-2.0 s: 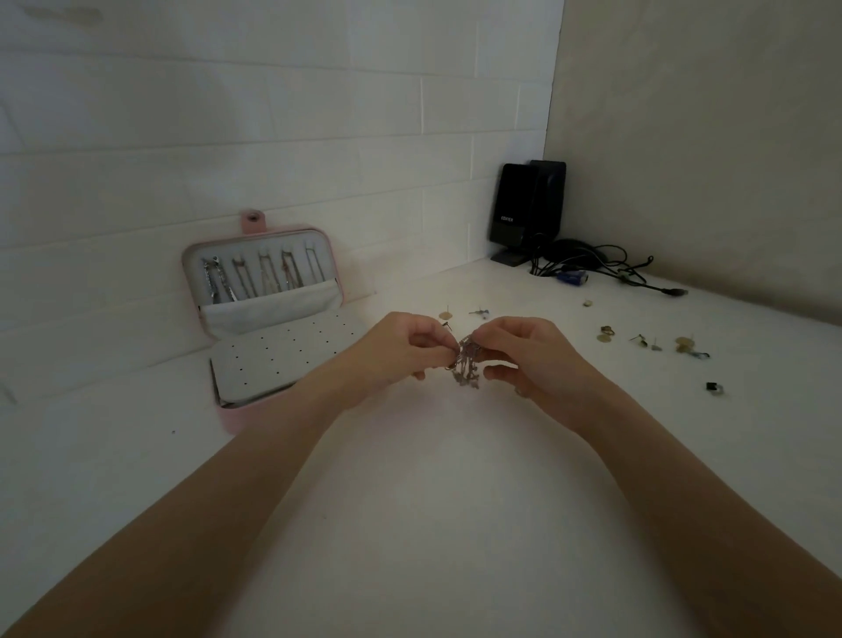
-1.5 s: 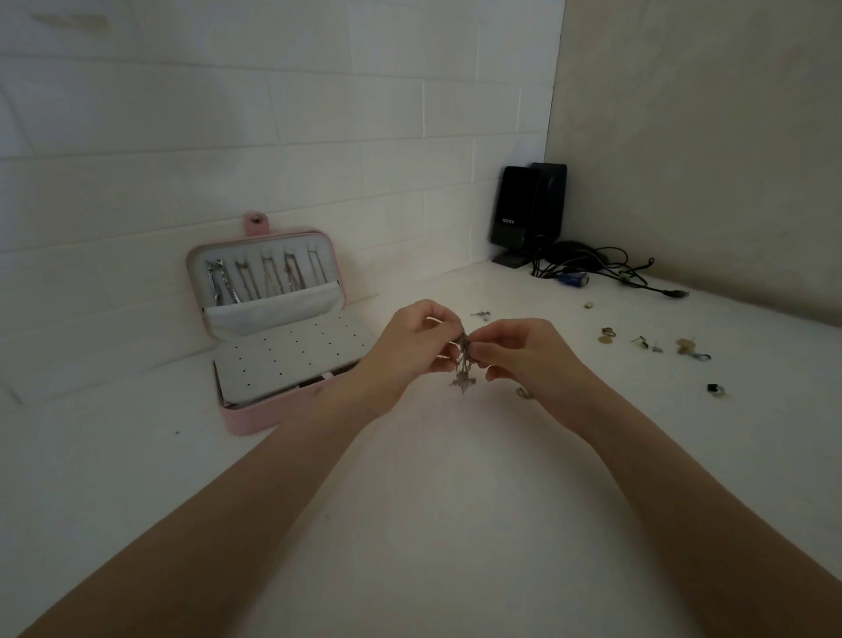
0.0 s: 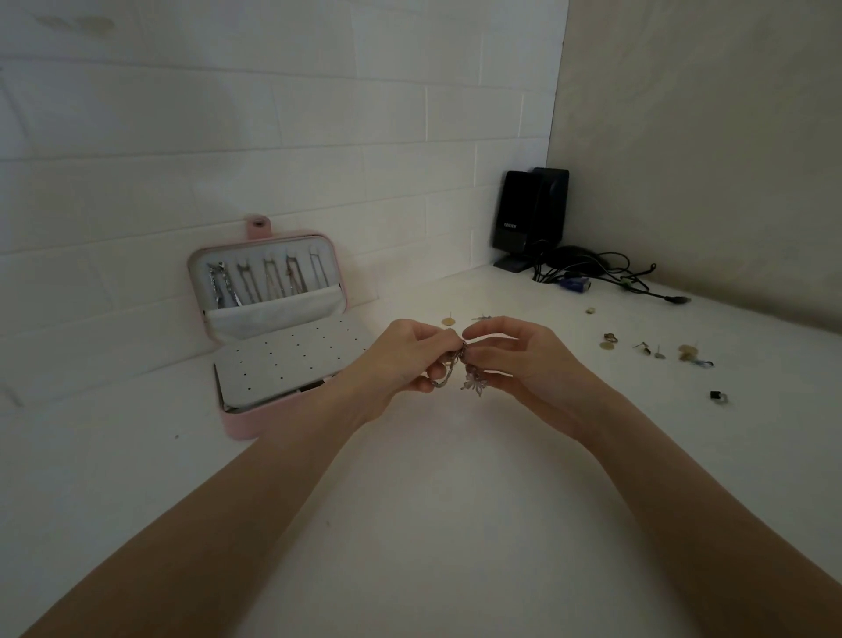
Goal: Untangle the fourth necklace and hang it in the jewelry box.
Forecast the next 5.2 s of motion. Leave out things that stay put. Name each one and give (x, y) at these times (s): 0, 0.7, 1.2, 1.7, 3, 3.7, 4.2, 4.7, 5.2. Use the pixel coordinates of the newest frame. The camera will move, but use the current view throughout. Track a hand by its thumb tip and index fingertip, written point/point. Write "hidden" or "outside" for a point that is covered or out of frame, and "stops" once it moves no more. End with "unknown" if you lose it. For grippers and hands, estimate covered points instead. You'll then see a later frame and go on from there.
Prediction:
silver chain necklace with pendant: (463, 366) (464, 359) (465, 362) (467, 346) (467, 350) (481, 364) (482, 372) (471, 366) (471, 353)
left hand: (461, 341)/(456, 359) (459, 350)/(456, 347) (452, 342)/(460, 333) (456, 330)/(457, 314) (467, 333)/(461, 328) (478, 356)/(488, 352) (492, 345)/(490, 348) (472, 347)/(474, 334) (475, 326)/(480, 323)
right hand: (461, 355)/(458, 339) (465, 357)/(464, 340) (471, 363)/(462, 358) (469, 344)/(464, 349) (468, 347)/(464, 344) (481, 337)/(473, 352) (480, 328)/(470, 348) (476, 338)/(473, 346) (486, 332)/(479, 336)

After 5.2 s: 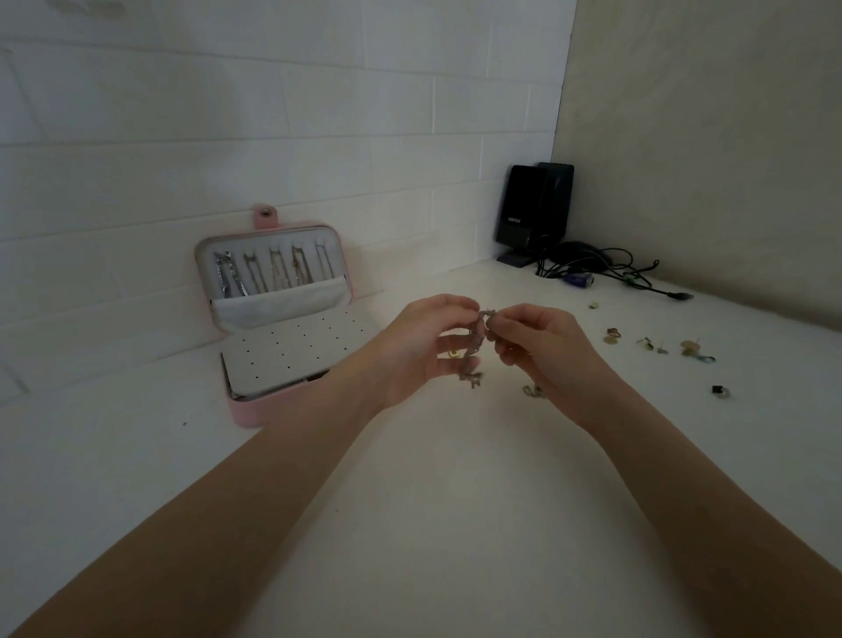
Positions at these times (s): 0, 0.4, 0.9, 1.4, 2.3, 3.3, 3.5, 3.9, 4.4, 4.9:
silver chain necklace with pendant: (476, 345) (479, 335) (473, 349) (478, 360) (482, 358) (471, 329) (451, 331) (453, 373) (444, 316) (423, 312)
left hand: (481, 318)/(486, 315) (462, 327)/(475, 323) (467, 333)/(481, 321) (478, 329)/(487, 324) (480, 331)/(479, 336) (436, 288)/(432, 296) (431, 279)/(428, 286) (473, 317)/(473, 318) (396, 254)/(397, 276) (392, 226)/(404, 245)
right hand: (491, 324)/(485, 328) (493, 312)/(494, 322) (479, 343)/(477, 341) (481, 346)/(497, 349) (480, 334)/(479, 339) (491, 326)/(490, 331) (475, 349)/(470, 356) (462, 339)/(451, 339) (479, 332)/(474, 335) (443, 368)/(441, 369)

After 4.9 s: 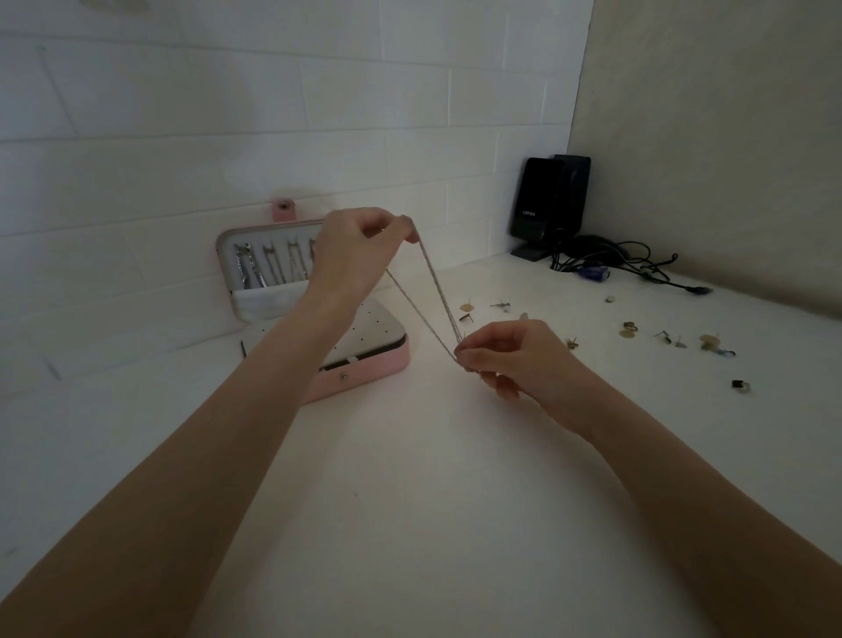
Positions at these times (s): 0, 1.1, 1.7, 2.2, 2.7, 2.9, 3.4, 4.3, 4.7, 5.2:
silver chain necklace with pendant: (441, 303) (470, 350) (439, 302) (435, 331) (465, 358) (475, 363) (464, 354) (452, 356) (454, 358) (466, 357)
left hand: (411, 218)/(423, 235) (396, 340)/(413, 343) (349, 250)/(358, 246) (353, 270)/(364, 267) (458, 296)/(487, 302) (461, 290)/(489, 288) (465, 298)/(474, 298) (448, 320)/(456, 309) (458, 317)/(463, 306) (471, 312)/(479, 313)
right hand: (460, 359)/(457, 360) (544, 298)/(538, 296) (515, 310)/(505, 309) (500, 347)/(492, 358) (458, 327)/(438, 326) (467, 323)/(454, 329) (461, 330)/(449, 326) (479, 313)/(467, 316) (461, 326)/(454, 326) (475, 317)/(470, 330)

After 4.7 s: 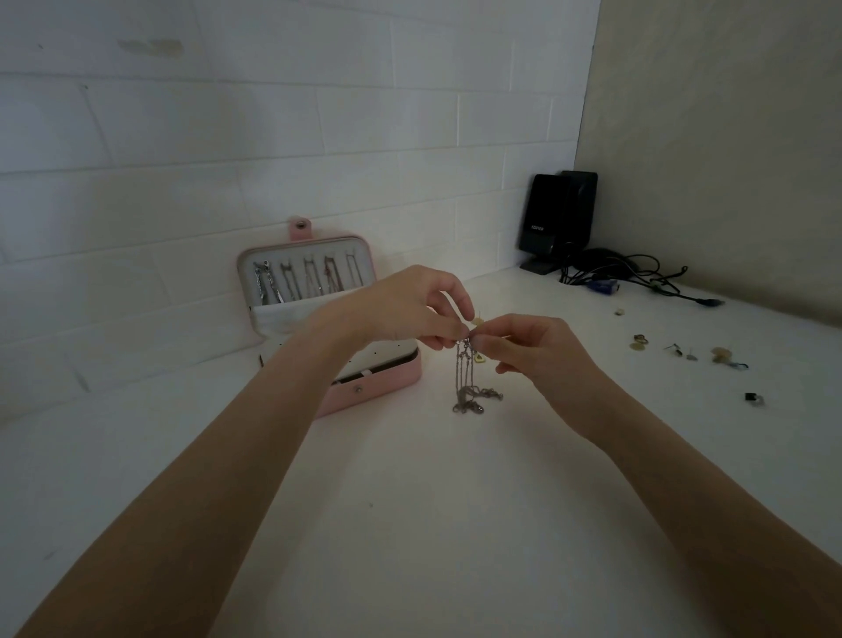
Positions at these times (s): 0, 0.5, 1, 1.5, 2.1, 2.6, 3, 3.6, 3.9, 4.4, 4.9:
silver chain necklace with pendant: (466, 371) (478, 370) (465, 385) (466, 378) (470, 354) (478, 343) (484, 341) (429, 239) (400, 218) (381, 269) (352, 198)
left hand: (469, 331)/(475, 321) (482, 327)/(490, 327) (457, 362)/(476, 359) (459, 343)/(468, 345) (476, 298)/(480, 297) (466, 274)/(473, 272) (478, 268)/(485, 269) (395, 102)/(392, 94) (351, 64)/(351, 48) (384, 141)/(384, 141) (288, 195)/(283, 184)
right hand: (472, 340)/(465, 340) (486, 332)/(481, 344) (468, 354)/(464, 364) (471, 341)/(468, 353) (475, 342)/(467, 334) (483, 337)/(484, 347) (479, 305)/(459, 310) (430, 259)/(414, 269) (417, 299)/(402, 308) (363, 215)/(354, 215) (360, 191)/(360, 203)

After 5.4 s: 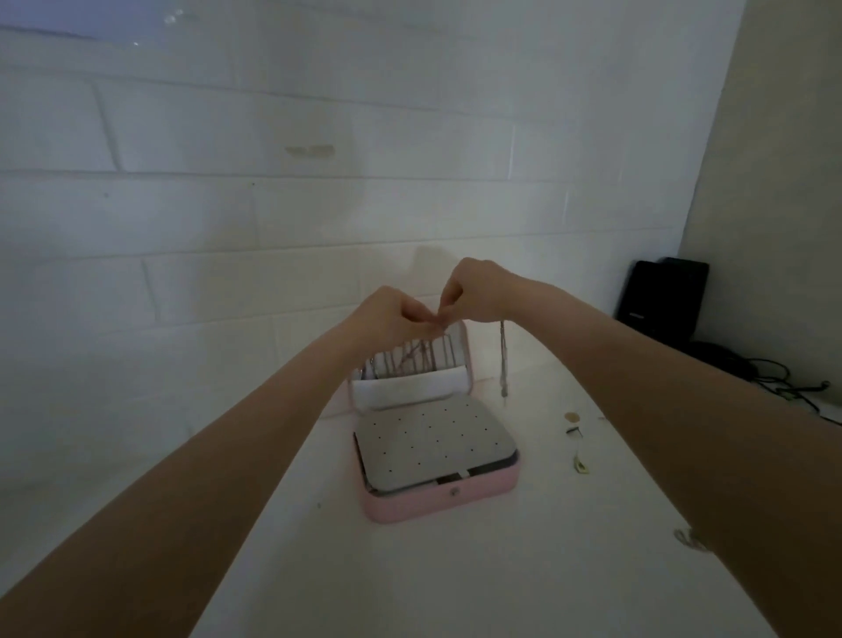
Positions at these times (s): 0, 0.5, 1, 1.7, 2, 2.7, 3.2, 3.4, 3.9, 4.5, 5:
silver chain necklace with pendant: (441, 324) (452, 326) (410, 314) (449, 329) (448, 325) (444, 318) (449, 331) (444, 328) (448, 333) (445, 334) (440, 327)
left hand: (448, 329)/(451, 325) (451, 349)/(447, 352) (398, 349)/(402, 341) (431, 353)/(434, 351) (440, 355)/(439, 355) (434, 351)/(432, 331) (430, 339)/(429, 328) (438, 358)/(449, 351) (433, 344)/(445, 338) (441, 362)/(449, 350) (428, 361)/(425, 356)
right hand: (437, 320)/(437, 318) (451, 311)/(452, 305) (415, 291)/(422, 286) (459, 320)/(467, 312) (448, 307)/(454, 301) (441, 296)/(445, 289) (448, 312)/(451, 307) (438, 308)/(443, 304) (440, 309)/(445, 307) (438, 318)/(444, 317) (435, 315)/(445, 315)

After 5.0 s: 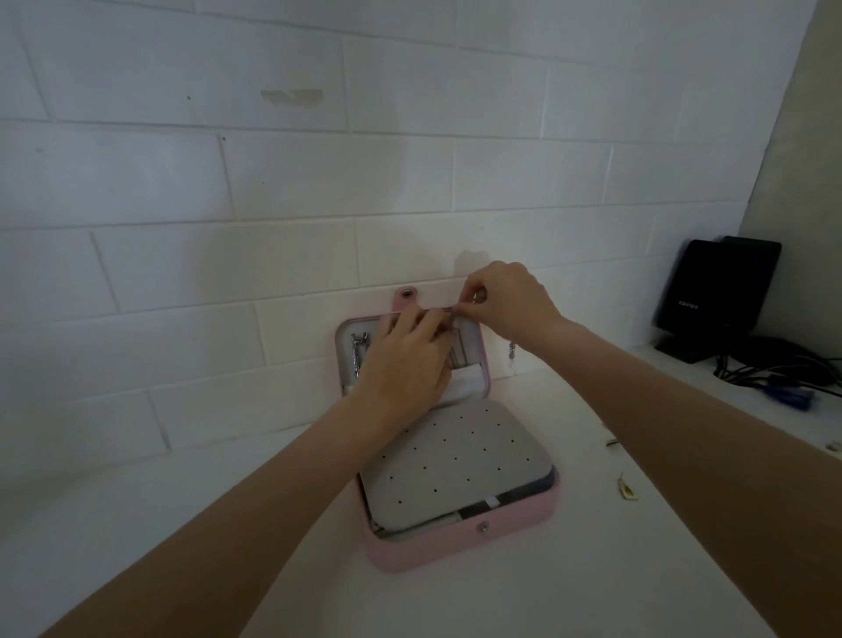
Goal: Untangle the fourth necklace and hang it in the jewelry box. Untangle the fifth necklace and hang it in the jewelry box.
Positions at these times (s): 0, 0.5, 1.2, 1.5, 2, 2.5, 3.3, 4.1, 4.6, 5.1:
silver chain necklace with pendant: (454, 316) (459, 328) (468, 331) (462, 340) (452, 335) (452, 323) (460, 331) (462, 341) (463, 348) (466, 351)
left hand: (438, 357)/(436, 350) (438, 365)/(437, 360) (443, 380)/(448, 369) (447, 353)/(455, 335) (448, 323)/(444, 319) (445, 314)/(433, 319) (443, 335)/(444, 341) (449, 368)/(438, 361) stops
right hand: (449, 302)/(460, 301) (461, 314)/(480, 318) (482, 335)/(484, 328) (472, 334)/(468, 332) (454, 331)/(446, 333) (450, 310)/(463, 315) (462, 319)/(484, 326) (469, 317)/(478, 320) (467, 346)/(471, 346) (481, 350)/(470, 358)

